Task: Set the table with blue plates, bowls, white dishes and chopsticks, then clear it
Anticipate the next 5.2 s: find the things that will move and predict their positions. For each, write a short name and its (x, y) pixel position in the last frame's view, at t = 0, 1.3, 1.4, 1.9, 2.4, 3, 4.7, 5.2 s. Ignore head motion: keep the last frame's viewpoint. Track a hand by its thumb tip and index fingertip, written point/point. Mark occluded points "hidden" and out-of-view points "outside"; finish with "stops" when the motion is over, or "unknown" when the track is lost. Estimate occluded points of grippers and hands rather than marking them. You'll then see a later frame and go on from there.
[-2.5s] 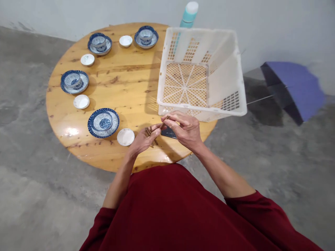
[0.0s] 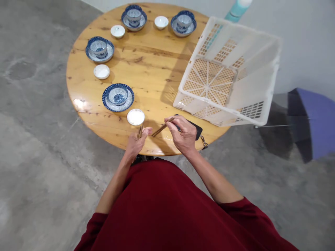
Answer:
bundle of wooden chopsticks: (140, 134) (150, 127) (150, 128) (150, 129) (152, 127) (151, 127) (146, 134) (135, 148)
pair of wooden chopsticks: (163, 128) (160, 126) (161, 126) (162, 122) (159, 122) (156, 123) hidden (178, 114)
left hand: (149, 129)/(152, 130) (162, 121)/(165, 118) (162, 122)/(166, 118) (165, 125)/(168, 122) (165, 126)/(164, 130) (162, 126)/(164, 129) (153, 125)/(154, 130) (139, 138)/(141, 142)
right hand: (169, 122)/(165, 126) (164, 124)/(159, 126) (164, 124)/(159, 127) (163, 126)/(159, 127) (163, 128)/(158, 127) (162, 128)/(156, 123) unknown

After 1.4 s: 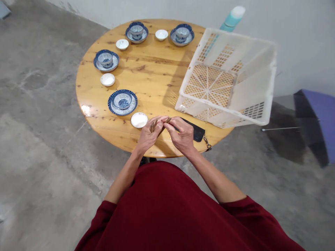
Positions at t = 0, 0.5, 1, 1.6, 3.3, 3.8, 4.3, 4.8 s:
bundle of wooden chopsticks: (153, 128) (154, 129) (155, 127) (154, 127) (149, 134) (140, 147) (110, 153) (61, 173)
pair of wooden chopsticks: (163, 125) (164, 122) (161, 122) (159, 123) hidden (179, 114) (125, 136) (81, 155)
left hand: (164, 121)/(168, 119) (167, 124)/(170, 123) (167, 125)/(167, 131) (164, 126)/(166, 129) (156, 125)/(158, 130) (143, 137)/(145, 142) (118, 151)/(120, 152) (68, 173)/(65, 183)

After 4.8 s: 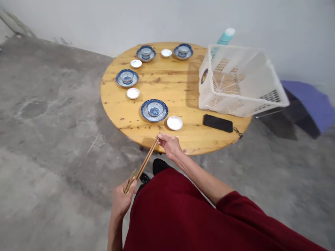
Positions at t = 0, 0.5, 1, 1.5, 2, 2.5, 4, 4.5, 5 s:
bundle of wooden chopsticks: (129, 183) (128, 162) (161, 148) (164, 139) (166, 132) (150, 127) (103, 85) (108, 88) (100, 78)
pair of wooden chopsticks: (147, 160) (153, 143) (176, 126) (175, 122) (174, 123) (176, 120) (167, 120) stops
left hand: (137, 181)/(135, 194) (138, 157)/(134, 169) (169, 142)/(171, 147) (171, 134)/(172, 138) (172, 130)/(170, 137) (159, 121)/(160, 130) (102, 72)/(106, 82) (107, 77)/(107, 85) (103, 75)/(105, 85)
right hand: (157, 136)/(160, 136) (164, 125)/(166, 126) (178, 110)/(179, 112) (177, 108)/(179, 109) (178, 105)/(179, 110) (177, 103)/(177, 108) (105, 96)/(105, 98) (109, 97)/(109, 99) (105, 76)/(106, 73)

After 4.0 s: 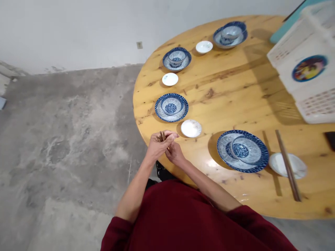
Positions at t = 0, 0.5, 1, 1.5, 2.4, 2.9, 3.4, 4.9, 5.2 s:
bundle of wooden chopsticks: (163, 137) (168, 137) (164, 134) (161, 131) (165, 129) (164, 128) (164, 130) (164, 127) (156, 118)
pair of wooden chopsticks: hidden hidden hidden hidden hidden hidden hidden (174, 128) (184, 126)
left hand: (179, 134)/(178, 140) (184, 137)/(179, 143) (178, 136)/(176, 143) (177, 137)/(171, 139) (176, 135)/(171, 140) (175, 135)/(169, 139) (177, 140)/(168, 139) (172, 132)/(179, 131) (166, 114)/(169, 122)
right hand: (162, 146)/(161, 147) (165, 144)/(165, 145) (180, 136)/(178, 127) (159, 132)/(154, 128) (166, 127)/(162, 123) (165, 128)/(162, 124) (167, 129)/(165, 128) (172, 129)/(169, 132) (191, 120)/(189, 123)

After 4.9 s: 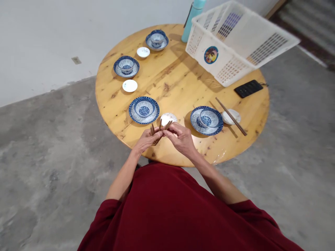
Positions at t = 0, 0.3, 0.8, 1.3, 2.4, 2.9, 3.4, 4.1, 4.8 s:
bundle of wooden chopsticks: (154, 132) (144, 128) (155, 137) (157, 141) (159, 140) (159, 140) (151, 142) (143, 140) (86, 152)
pair of wooden chopsticks: (164, 130) (171, 124) (172, 118) (167, 121) (168, 118) (168, 118) (168, 121) stops
left hand: (165, 134)/(168, 130) (153, 121)/(156, 126) (163, 138)/(160, 143) (166, 137)/(166, 143) (169, 134)/(169, 137) (169, 133)/(168, 138) (160, 130)/(160, 138) (146, 125)/(156, 132) (92, 135)/(111, 146)
right hand: (164, 131)/(163, 134) (175, 117)/(174, 120) (174, 109)/(178, 110) (169, 110)/(174, 111) (168, 107)/(172, 108) (168, 107)/(171, 108) (177, 104)/(177, 107) (149, 118)/(146, 121) (77, 128)/(93, 135)

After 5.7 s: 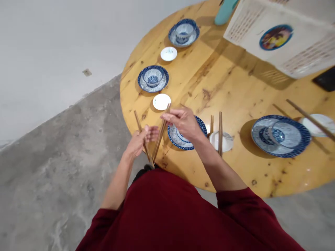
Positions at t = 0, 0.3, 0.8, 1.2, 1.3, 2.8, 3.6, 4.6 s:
bundle of wooden chopsticks: (144, 139) (129, 125) (132, 114) (130, 106) (130, 106) (137, 109) (133, 104) (139, 102)
pair of wooden chopsticks: (161, 132) (172, 113) (153, 116) (146, 108) (146, 108) (162, 95) stops
left hand: (149, 124)/(158, 129) (131, 113)/(142, 117) (136, 103)/(145, 108) (137, 97)/(145, 106) (137, 98)/(145, 107) (148, 106)/(145, 112) (142, 98)/(140, 107) (144, 104)/(141, 110)
right hand: (161, 114)/(169, 124) (178, 106)/(173, 108) (153, 114)/(150, 116) (147, 103)/(145, 109) (148, 103)/(146, 108) (172, 83)/(171, 88) (179, 80)/(177, 89) (147, 107)/(146, 112)

